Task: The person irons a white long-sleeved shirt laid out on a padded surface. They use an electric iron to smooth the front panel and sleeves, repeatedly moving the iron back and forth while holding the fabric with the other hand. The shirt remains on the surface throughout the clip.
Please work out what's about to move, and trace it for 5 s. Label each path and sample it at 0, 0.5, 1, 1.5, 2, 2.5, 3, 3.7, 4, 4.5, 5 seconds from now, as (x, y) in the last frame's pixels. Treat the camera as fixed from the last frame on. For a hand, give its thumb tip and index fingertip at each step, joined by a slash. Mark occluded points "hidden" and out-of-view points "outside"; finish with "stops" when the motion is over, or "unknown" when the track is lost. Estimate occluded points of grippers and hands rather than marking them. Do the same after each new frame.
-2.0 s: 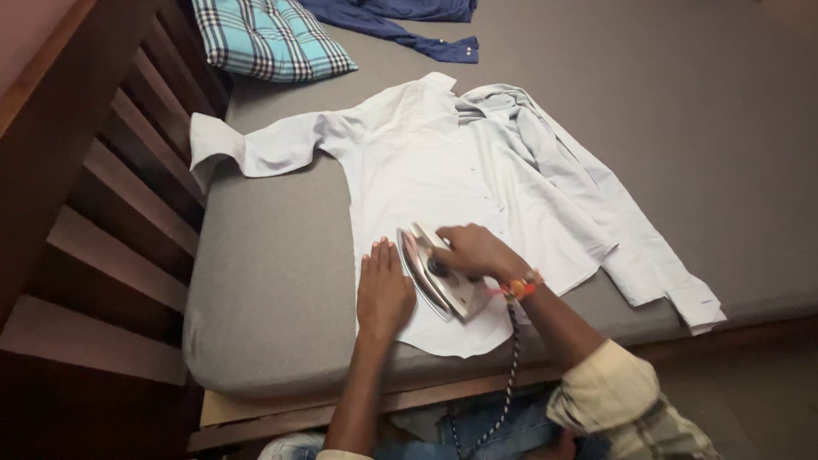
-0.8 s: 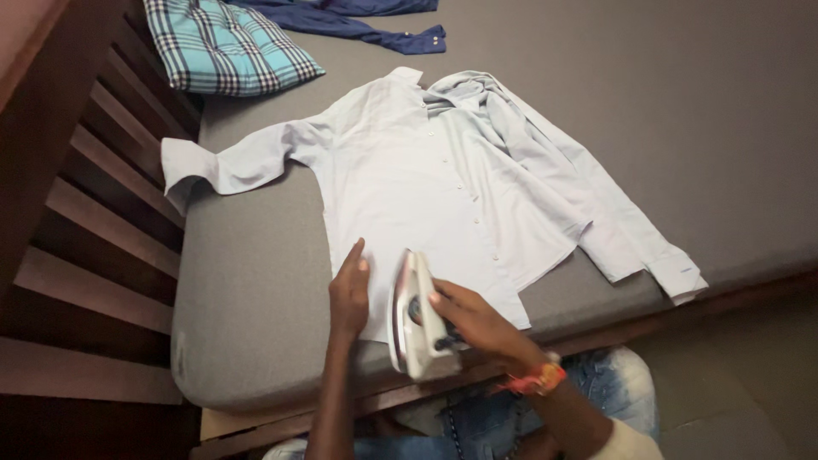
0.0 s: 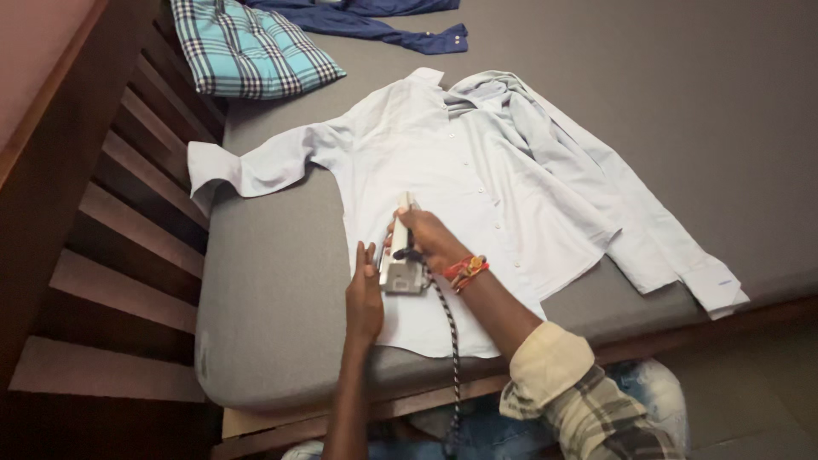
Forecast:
white and chrome electric iron: (404, 250) (428, 225) (474, 256) (472, 275) (410, 311) (415, 271) (457, 254) (454, 319) (421, 338) (430, 336) (521, 335)
left hand: (369, 265)/(359, 243) (371, 266)/(361, 246) (371, 267)/(361, 247) (371, 267)/(361, 248) (372, 267)/(358, 246) (384, 268)/(371, 248) (397, 279)/(379, 253) (367, 262)/(359, 244) (367, 265)/(360, 242) (369, 266)/(367, 245) (369, 267)/(366, 246)
right hand: (398, 210)/(394, 219) (424, 187)/(418, 201) (473, 217)/(460, 231) (467, 235)/(453, 252) (395, 272)/(387, 287) (406, 231)/(396, 248) (453, 214)/(441, 229) (441, 279)/(429, 297) (398, 295)/(390, 314) (417, 299)/(409, 319) (518, 296)/(502, 313)

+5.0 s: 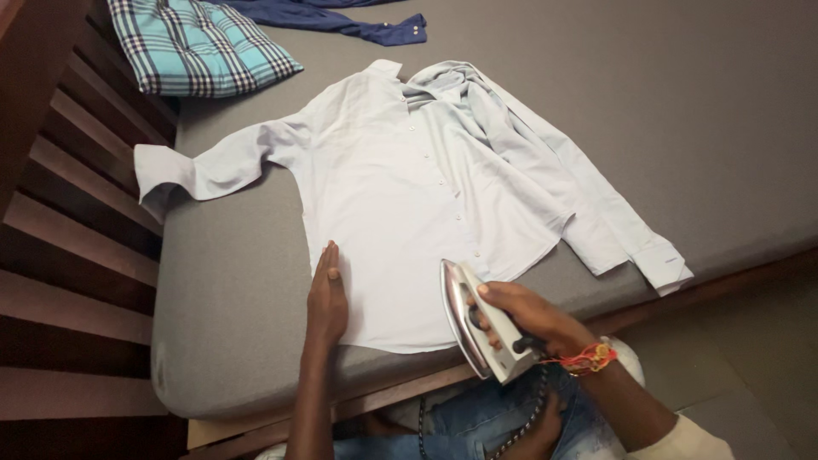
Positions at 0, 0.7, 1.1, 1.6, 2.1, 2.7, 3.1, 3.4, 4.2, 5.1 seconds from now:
white and chrome electric iron: (488, 325) (422, 334) (374, 287) (354, 247) (340, 213) (390, 190) (413, 183) (397, 193) (335, 242) (328, 211)
left hand: (333, 267)/(332, 245) (335, 267)/(338, 249) (325, 267)/(330, 245) (315, 270)/(323, 243) (297, 276)/(282, 250) (369, 278)/(349, 255) (368, 275)/(347, 254) (355, 271)/(337, 252) (356, 273)/(324, 251) (326, 279)/(306, 261)
right hand: (483, 287)/(470, 304) (411, 296)/(403, 316) (361, 248)/(352, 263) (345, 205)/(341, 223) (339, 166)/(334, 179) (382, 147)/(381, 169) (407, 141)/(405, 161) (384, 156)/(386, 179) (311, 205)/(317, 229) (307, 170)/(312, 184)

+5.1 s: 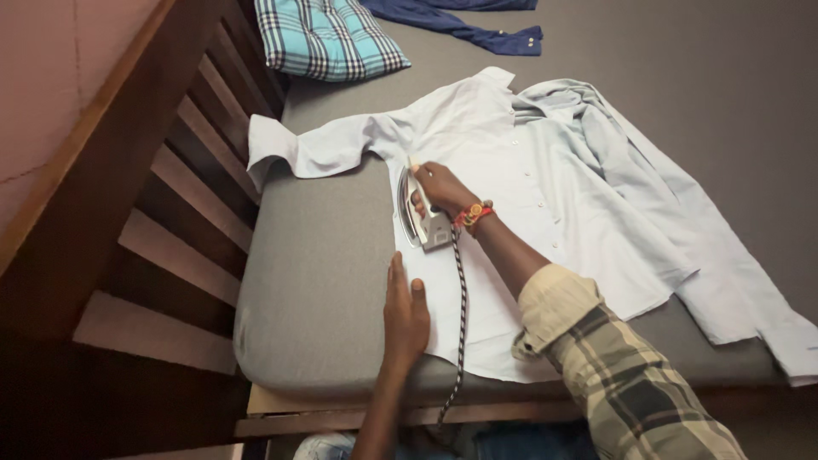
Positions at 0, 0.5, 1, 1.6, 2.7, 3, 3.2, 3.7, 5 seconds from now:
white and chrome electric iron: (422, 211) (432, 276) (434, 230) (441, 192) (475, 174) (481, 183) (487, 190) (487, 242) (417, 240)
left hand: (418, 279)/(395, 256) (392, 282)/(377, 255) (428, 287)/(409, 260) (446, 290)/(415, 262) (444, 291)/(415, 264) (441, 291)/(413, 265) (440, 290)/(412, 265) (434, 290)/(409, 265) (422, 248)/(403, 222)
right hand: (411, 167)/(411, 182) (421, 235)/(416, 248) (425, 189)/(422, 205) (439, 151)/(434, 168) (482, 131)/(476, 151) (490, 138)/(484, 157) (497, 143)/(489, 164) (485, 199)/(479, 214) (438, 200)/(414, 211)

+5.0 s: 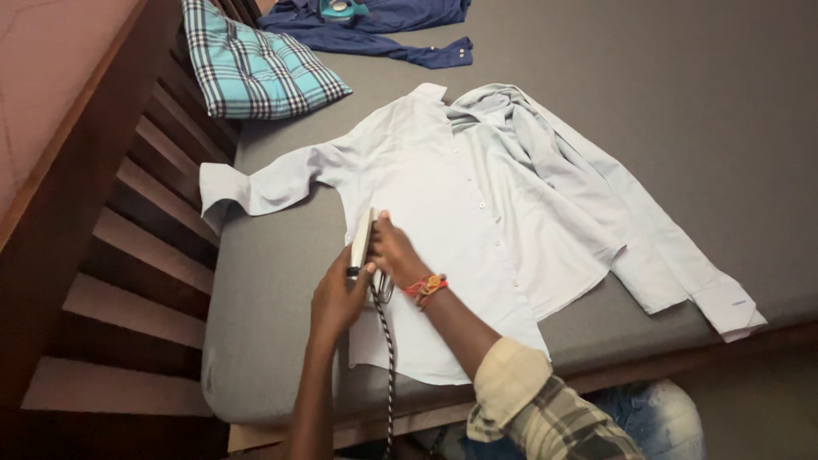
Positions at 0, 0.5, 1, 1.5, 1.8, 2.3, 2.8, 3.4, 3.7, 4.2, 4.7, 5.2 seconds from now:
white and chrome electric iron: (369, 258) (381, 247) (396, 235) (420, 222) (431, 218) (420, 218) (364, 220) (340, 213) (341, 220) (353, 246) (360, 263) (363, 283)
left hand: (371, 267)/(352, 243) (383, 237)/(362, 234) (411, 202)/(406, 196) (442, 194)/(438, 181) (455, 189)/(451, 176) (438, 187)/(432, 178) (379, 181)/(365, 178) (352, 172)/(337, 172) (355, 182)/(343, 183) (373, 209)/(359, 208) (380, 228)/(370, 224) (385, 250)/(372, 247)
right hand: (387, 217)/(367, 230) (476, 205)/(463, 213) (499, 208)/(480, 217) (503, 207)/(485, 216) (507, 208)/(487, 215) (492, 201)/(474, 212) (492, 202)/(476, 215) (440, 221)/(440, 222) (435, 228)/(436, 217) (491, 203)/(480, 198) (471, 203)/(459, 197) (491, 205)/(477, 206)

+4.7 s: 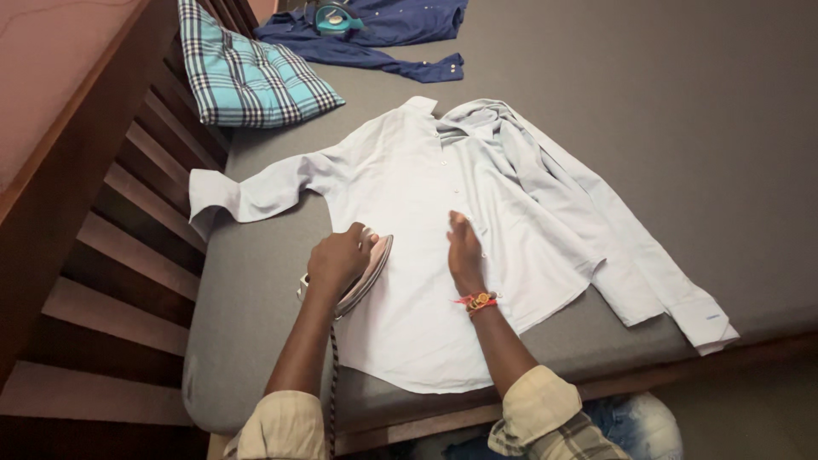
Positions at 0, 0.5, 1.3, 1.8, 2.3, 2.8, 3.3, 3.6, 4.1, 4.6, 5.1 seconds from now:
white and chrome electric iron: (350, 273) (353, 293) (250, 340) (332, 297) (353, 292) (340, 324) (327, 362) (344, 354) (380, 261) (391, 274) (407, 315)
left hand: (371, 239)/(362, 235) (376, 261)/(363, 258) (255, 290)/(243, 296) (344, 251)/(330, 259) (375, 250)/(355, 257) (363, 286)/(345, 290) (354, 346)/(347, 333) (372, 328)/(363, 314) (403, 225)/(385, 230) (427, 246)/(402, 246) (447, 292)/(422, 290)
right hand: (462, 214)/(451, 208) (482, 216)/(468, 217) (337, 368)/(347, 348) (353, 396)/(354, 372) (453, 351)/(474, 313) (465, 283)/(478, 263) (471, 286)/(472, 270) (474, 287)/(474, 273) (480, 284)/(480, 272) (497, 274)/(493, 268) (506, 270)/(500, 267)

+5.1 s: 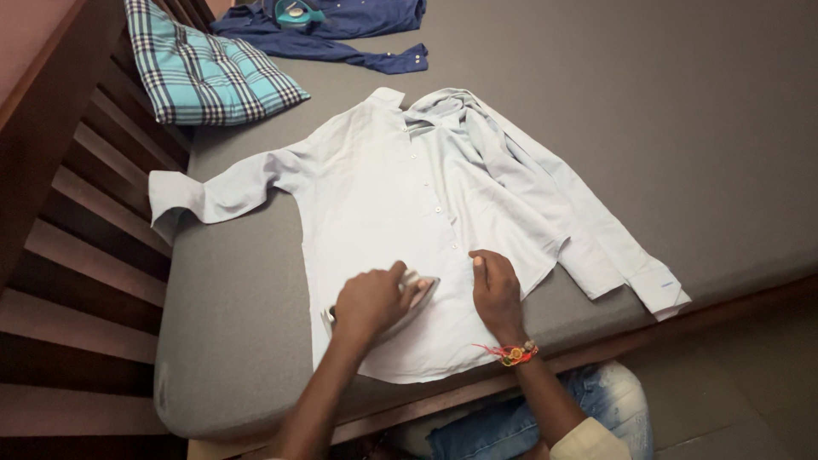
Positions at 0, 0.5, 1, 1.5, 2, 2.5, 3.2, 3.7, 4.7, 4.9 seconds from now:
white and chrome electric iron: (383, 307) (402, 318) (396, 267) (367, 230) (397, 257) (414, 262) (320, 261) (351, 299) (385, 288) (383, 278)
left hand: (423, 282)/(399, 281) (434, 283)/(412, 285) (424, 229)/(402, 232) (391, 193)/(371, 199) (426, 228)/(408, 230) (446, 232)/(424, 235) (338, 219)/(318, 230) (382, 268)/(362, 276) (416, 247)/(392, 263) (412, 234)/(389, 251)
right hand: (480, 258)/(474, 255) (468, 267)/(463, 257) (452, 277)/(454, 266) (449, 277)/(452, 266) (454, 276)/(456, 267) (464, 274)/(467, 255) (467, 273)/(469, 256) (476, 263)/(478, 253) (480, 264)/(475, 260) (479, 265)/(474, 261)

